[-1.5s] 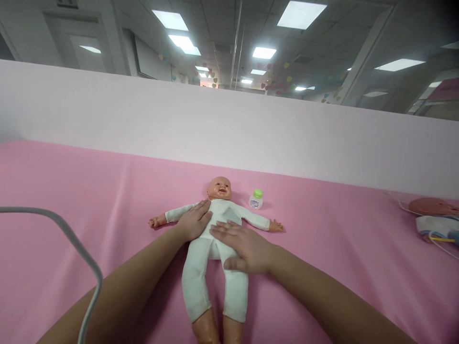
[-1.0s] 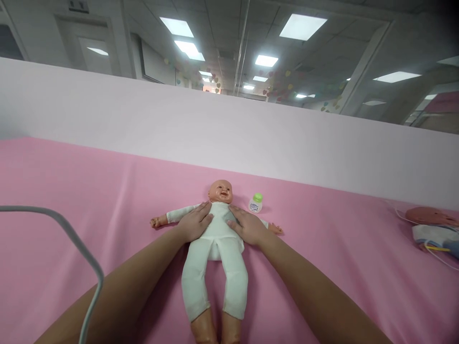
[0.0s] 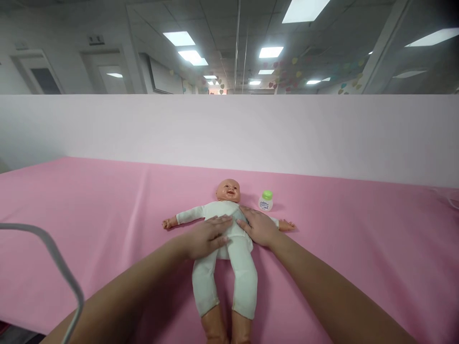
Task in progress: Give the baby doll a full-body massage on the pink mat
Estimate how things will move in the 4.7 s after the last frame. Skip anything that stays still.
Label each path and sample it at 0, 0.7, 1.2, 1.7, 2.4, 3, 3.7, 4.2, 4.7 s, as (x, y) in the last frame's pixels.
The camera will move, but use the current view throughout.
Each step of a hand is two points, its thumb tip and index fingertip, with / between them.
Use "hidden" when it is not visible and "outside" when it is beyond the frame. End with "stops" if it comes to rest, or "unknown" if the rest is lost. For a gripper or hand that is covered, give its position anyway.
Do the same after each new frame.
left hand: (229, 240)/(234, 221) (221, 212)/(220, 202) (221, 214)/(222, 204) (221, 214)/(222, 204) (179, 222)/(180, 208) (185, 203)/(179, 199) (180, 202)/(180, 201) (182, 205)/(182, 202) (181, 207)/(182, 202)
right hand: (237, 221)/(237, 207) (231, 244)/(222, 226) (225, 232)/(224, 211) (245, 226)/(248, 212) (285, 232)/(277, 224) (283, 219)/(283, 217) (285, 216)/(283, 217) (285, 221)/(286, 218) (286, 217)/(287, 215)

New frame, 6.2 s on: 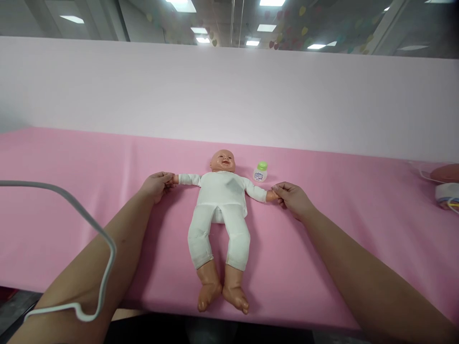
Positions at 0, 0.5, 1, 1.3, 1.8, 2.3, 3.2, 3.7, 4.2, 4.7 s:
left hand: (176, 177)/(174, 177) (174, 178)/(174, 177) (176, 178)/(175, 178) (175, 178)/(175, 177) (179, 180)/(177, 176) (175, 178)/(176, 176) (175, 177)/(178, 179) (179, 183)/(176, 176) (180, 178)/(174, 175) (199, 174)/(199, 170)
right hand: (272, 187)/(273, 192) (275, 189)/(275, 184) (271, 187)/(272, 190) (273, 188)/(272, 187) (270, 194)/(272, 191) (272, 186)/(272, 190) (272, 186)/(279, 195) (275, 197)/(274, 189) (275, 189)/(281, 186) (264, 180)/(270, 169)

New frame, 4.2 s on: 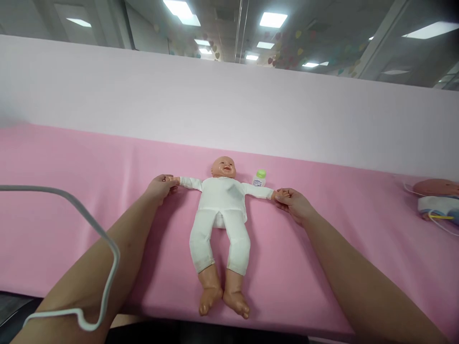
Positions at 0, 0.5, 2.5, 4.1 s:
left hand: (181, 182)/(174, 179) (201, 179)/(201, 175) (189, 176)/(188, 176) (184, 180)/(182, 183)
right hand: (273, 196)/(278, 193) (263, 187)/(269, 177) unknown

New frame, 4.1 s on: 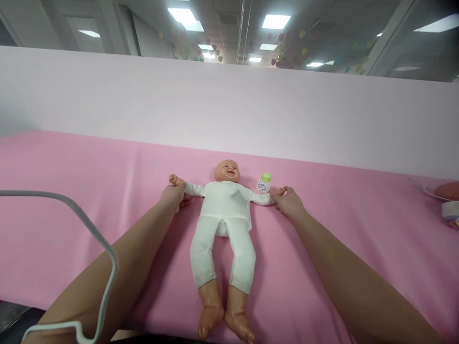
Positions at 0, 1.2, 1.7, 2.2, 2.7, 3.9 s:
left hand: (186, 184)/(185, 187) (212, 198)/(218, 190) (186, 181)/(183, 181) (190, 183)/(184, 178) (213, 200)/(223, 197) (187, 179)/(181, 175)
right hand: (273, 197)/(282, 189) (246, 208)/(241, 203) (278, 195)/(284, 189) unknown

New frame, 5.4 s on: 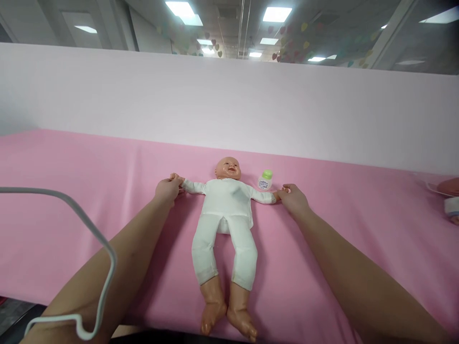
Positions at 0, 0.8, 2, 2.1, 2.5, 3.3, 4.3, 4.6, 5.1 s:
left hand: (183, 179)/(181, 181) (218, 198)/(224, 192) (184, 178)/(182, 179) (188, 178)/(186, 179) (210, 192)/(213, 187) (190, 179)/(188, 173) (194, 204)/(191, 191) (203, 292)/(208, 253) (208, 317)/(217, 270)
right hand: (278, 194)/(283, 186) (246, 207)/(239, 198) unknown

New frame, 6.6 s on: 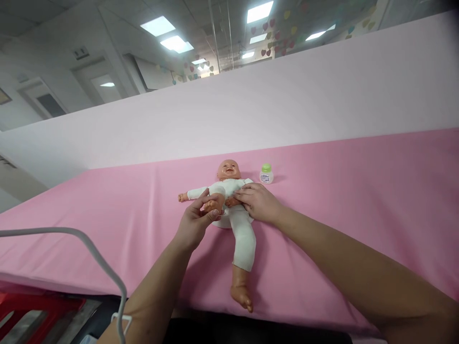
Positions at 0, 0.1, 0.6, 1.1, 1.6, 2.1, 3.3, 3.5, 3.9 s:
left hand: (221, 211)/(219, 197) (221, 215)/(218, 200) (206, 291)/(205, 266) (209, 323)/(211, 296) (214, 261)/(214, 240) (221, 256)/(218, 236) (216, 267)/(214, 247) (225, 243)/(221, 224) (225, 236)/(221, 219)
right hand: (244, 201)/(233, 200) (244, 201)/(233, 199) (271, 174)/(277, 167) (269, 174)/(278, 161) (241, 201)/(230, 200) (242, 201)/(232, 197) (246, 196)/(239, 189) (243, 202)/(233, 199) (242, 200)/(234, 197)

